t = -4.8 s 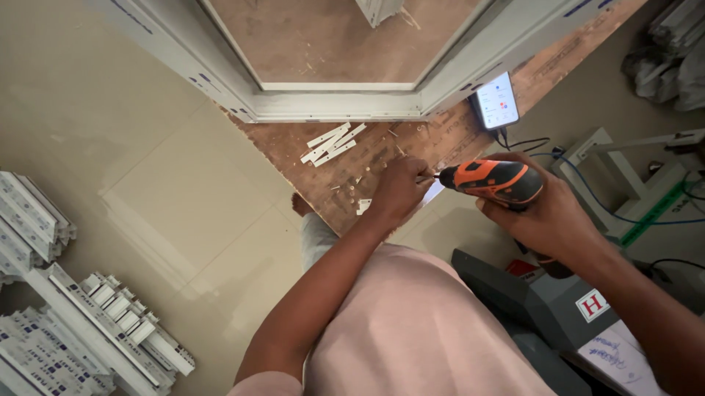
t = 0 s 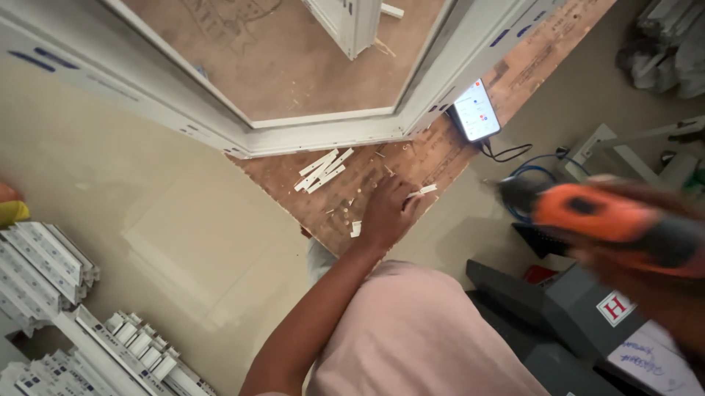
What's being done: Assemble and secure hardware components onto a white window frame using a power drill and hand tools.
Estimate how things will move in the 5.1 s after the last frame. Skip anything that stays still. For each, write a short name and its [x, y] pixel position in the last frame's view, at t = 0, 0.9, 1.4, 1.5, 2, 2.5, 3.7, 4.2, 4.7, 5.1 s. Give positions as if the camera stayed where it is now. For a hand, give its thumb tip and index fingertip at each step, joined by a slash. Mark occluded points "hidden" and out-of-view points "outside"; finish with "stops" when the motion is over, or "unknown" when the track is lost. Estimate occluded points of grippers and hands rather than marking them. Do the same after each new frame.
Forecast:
orange and black cordless drill: hidden [463, 198] [448, 195] [446, 193] [443, 192] [445, 192] [480, 187] [528, 74] [521, 49] [515, 35]
small white plastic strip: [423, 191] [412, 196] hidden hidden hidden hidden [418, 191] [408, 187] stops
left hand: [420, 200]/[418, 191] [416, 199]/[414, 192] [417, 198]/[414, 192] [417, 198]/[414, 193] [416, 198]/[414, 193] [416, 199]/[413, 196] [412, 192]/[410, 187] [390, 185]/[388, 157] [325, 213]/[316, 195] [322, 220]/[308, 208]

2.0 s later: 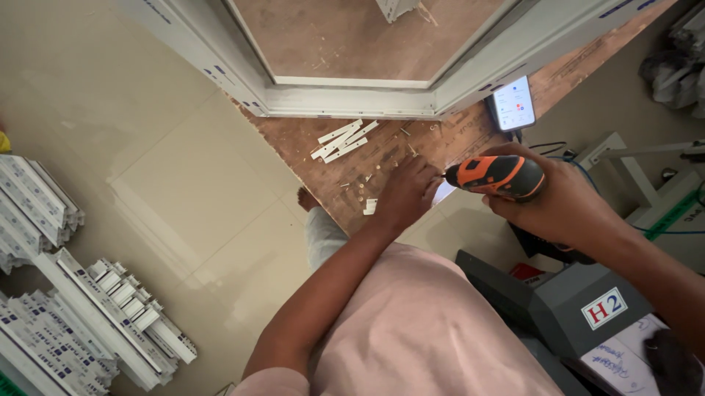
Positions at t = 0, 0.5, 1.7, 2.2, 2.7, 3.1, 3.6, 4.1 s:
orange and black cordless drill: [498, 177] [501, 177] [536, 178] [591, 66] [574, 40] [578, 22] [619, 23] [619, 23]
small white plastic strip: hidden hidden [444, 175] [435, 170] [435, 170] [435, 170] [435, 170] [427, 185]
side-by-side bunch of white plastic strips: [370, 207] [370, 207] [370, 207] [370, 207] [370, 207] [370, 207] [370, 207] [394, 200]
left hand: [439, 182]/[437, 177] [439, 183]/[436, 180] [437, 175]/[436, 170] [416, 164]/[421, 134] [346, 184]/[340, 164] [339, 191]/[326, 176] [354, 185]/[339, 168] [390, 216]/[380, 189]
right hand: [484, 200]/[486, 161] [485, 202]/[485, 161] [511, 206]/[515, 162] [574, 107]/[618, 55] [556, 59]/[585, 31] [551, 62]/[592, 27] [467, 163]/[500, 129] [439, 189]/[427, 176]

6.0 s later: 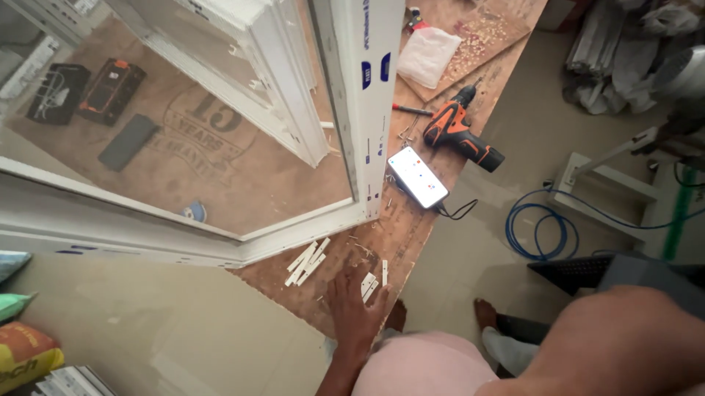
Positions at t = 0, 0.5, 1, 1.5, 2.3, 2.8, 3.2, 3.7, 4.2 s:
small white plastic strip: [384, 273] [384, 273] [384, 273] [394, 269] [395, 279] [389, 283] [382, 281] [377, 285] hidden
side-by-side bunch of white plastic strips: [369, 287] [379, 279] [374, 277] [379, 273] [388, 274] [385, 276] [384, 272] [382, 276] [390, 272]
loose bunch of white plastic strips: [307, 262] [307, 262] [307, 262] [307, 262] [307, 262] [307, 262] [307, 262] [315, 262] [332, 261]
left hand: [387, 289]/[363, 263] [395, 288]/[373, 260] [391, 288]/[364, 260] [398, 294]/[370, 264] [388, 294]/[381, 267] [388, 292]/[382, 267] [335, 309]/[324, 291] [327, 283]/[304, 257] [334, 278]/[325, 253]

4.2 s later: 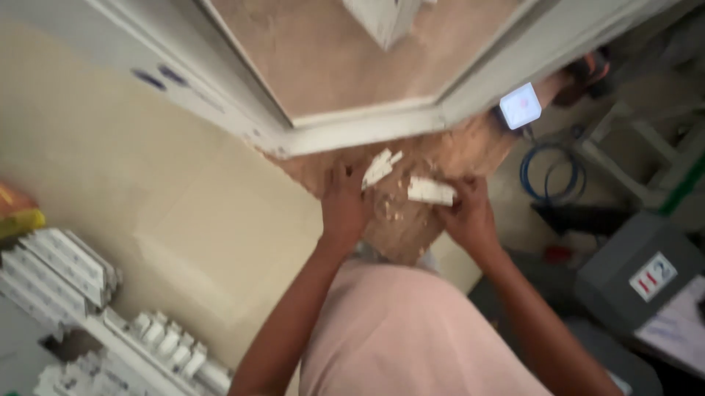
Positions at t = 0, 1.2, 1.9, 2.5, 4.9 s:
loose bunch of white plastic strips: [380, 168] [390, 186] stops
small white plastic strip: hidden hidden [366, 164] [364, 146] [412, 212]
left hand: [370, 189]/[365, 159] [380, 220]/[375, 185] [348, 182]/[349, 166] [348, 160]/[350, 146] [412, 221]/[404, 212]
right hand: [435, 204]/[442, 178] [411, 197]/[399, 190] [414, 203]/[408, 183] [407, 208]/[402, 188] outside

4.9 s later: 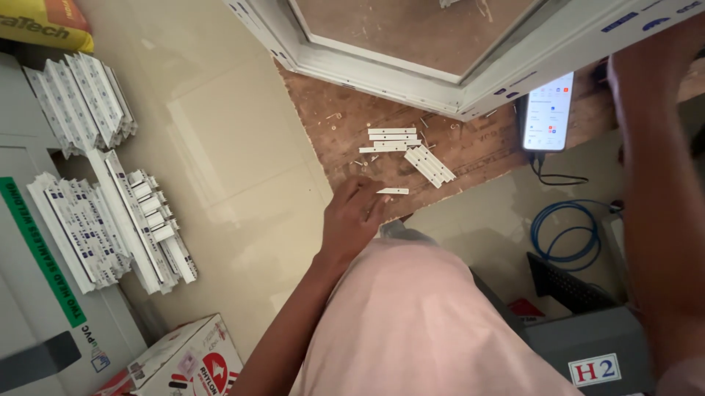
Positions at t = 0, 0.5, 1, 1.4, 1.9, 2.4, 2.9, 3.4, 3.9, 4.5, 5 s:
small white plastic strip: [391, 191] [396, 203] [386, 201] [372, 203] stops
black marker with red end: hidden [492, 183] [491, 179] [498, 181] [494, 195] [436, 235] [412, 229] [379, 238] [425, 228] [418, 216] [417, 217]
blue tape measure: hidden hidden hidden hidden hidden hidden [227, 18] [328, 210] [335, 206] [340, 199] [339, 200]
left hand: [385, 200]/[382, 187] [413, 201]/[414, 187] [389, 190]/[387, 179] [357, 168]/[352, 159] [230, 13]/outside outside outside/[229, 1] [344, 217]/[355, 184] [350, 208]/[344, 202] [351, 201]/[353, 196] [351, 201]/[354, 195]
right hand: [644, 5]/[644, 5] [479, 176]/[485, 161] [471, 190]/[488, 157] [499, 195]/[508, 155] [494, 198]/[480, 187] [421, 224]/[434, 216] [408, 213]/[406, 207] [355, 220]/[360, 208] [404, 212]/[409, 210] [404, 203]/[406, 199] [404, 201]/[408, 197]

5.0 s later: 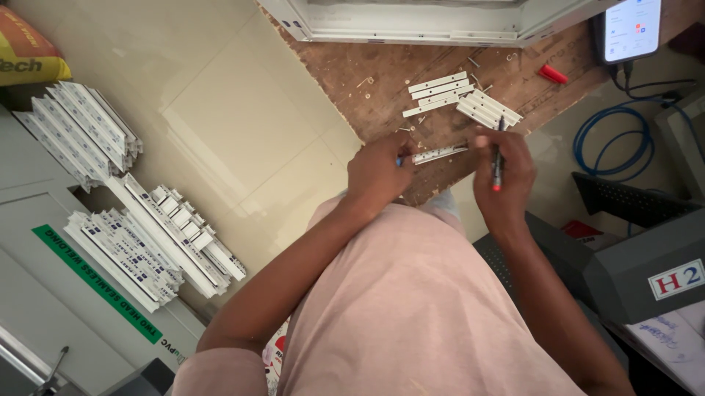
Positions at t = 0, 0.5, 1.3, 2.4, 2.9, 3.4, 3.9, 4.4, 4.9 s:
small white plastic strip: [441, 155] [441, 155] [441, 155] [441, 155] [441, 155] [441, 155] [441, 155] [442, 152] [437, 139]
small white plastic strip: hidden hidden hidden hidden hidden [466, 124] [471, 129] [446, 167] [445, 148]
black marker with red end: [498, 155] [505, 169] [497, 172] [497, 173] [518, 179] [500, 154] [508, 162] [492, 182] [486, 163]
blue tape measure: [399, 162] [400, 161] [398, 160] [397, 161] [374, 142] [330, 94] [305, 102] stops
left hand: [412, 159]/[413, 151] [409, 160]/[411, 156] [409, 161]/[411, 157] [409, 161]/[411, 157] [403, 139]/[403, 127] [386, 98]/[383, 85] [422, 144]/[433, 127] [430, 183]/[435, 169] [428, 164]/[431, 154]
right hand: [477, 142]/[481, 136] [475, 161]/[481, 151] [467, 166]/[467, 156] [468, 168]/[467, 160] [498, 159]/[500, 149] [482, 144]/[491, 134] [490, 149]/[491, 140] [460, 169]/[470, 162] [459, 152]/[468, 143]

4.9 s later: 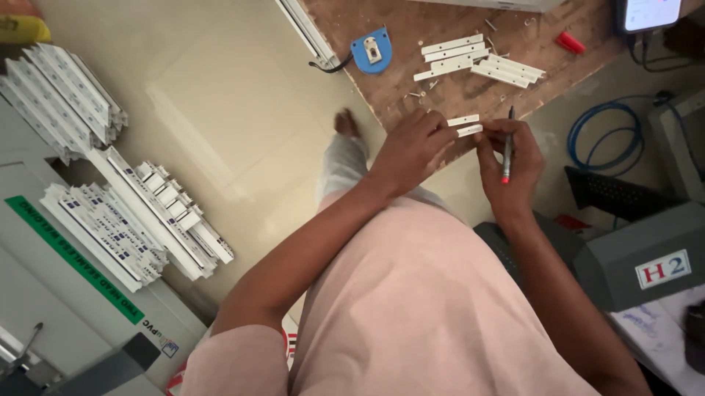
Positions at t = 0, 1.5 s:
right hand: [480, 135]/[491, 126] [497, 124]/[489, 121]

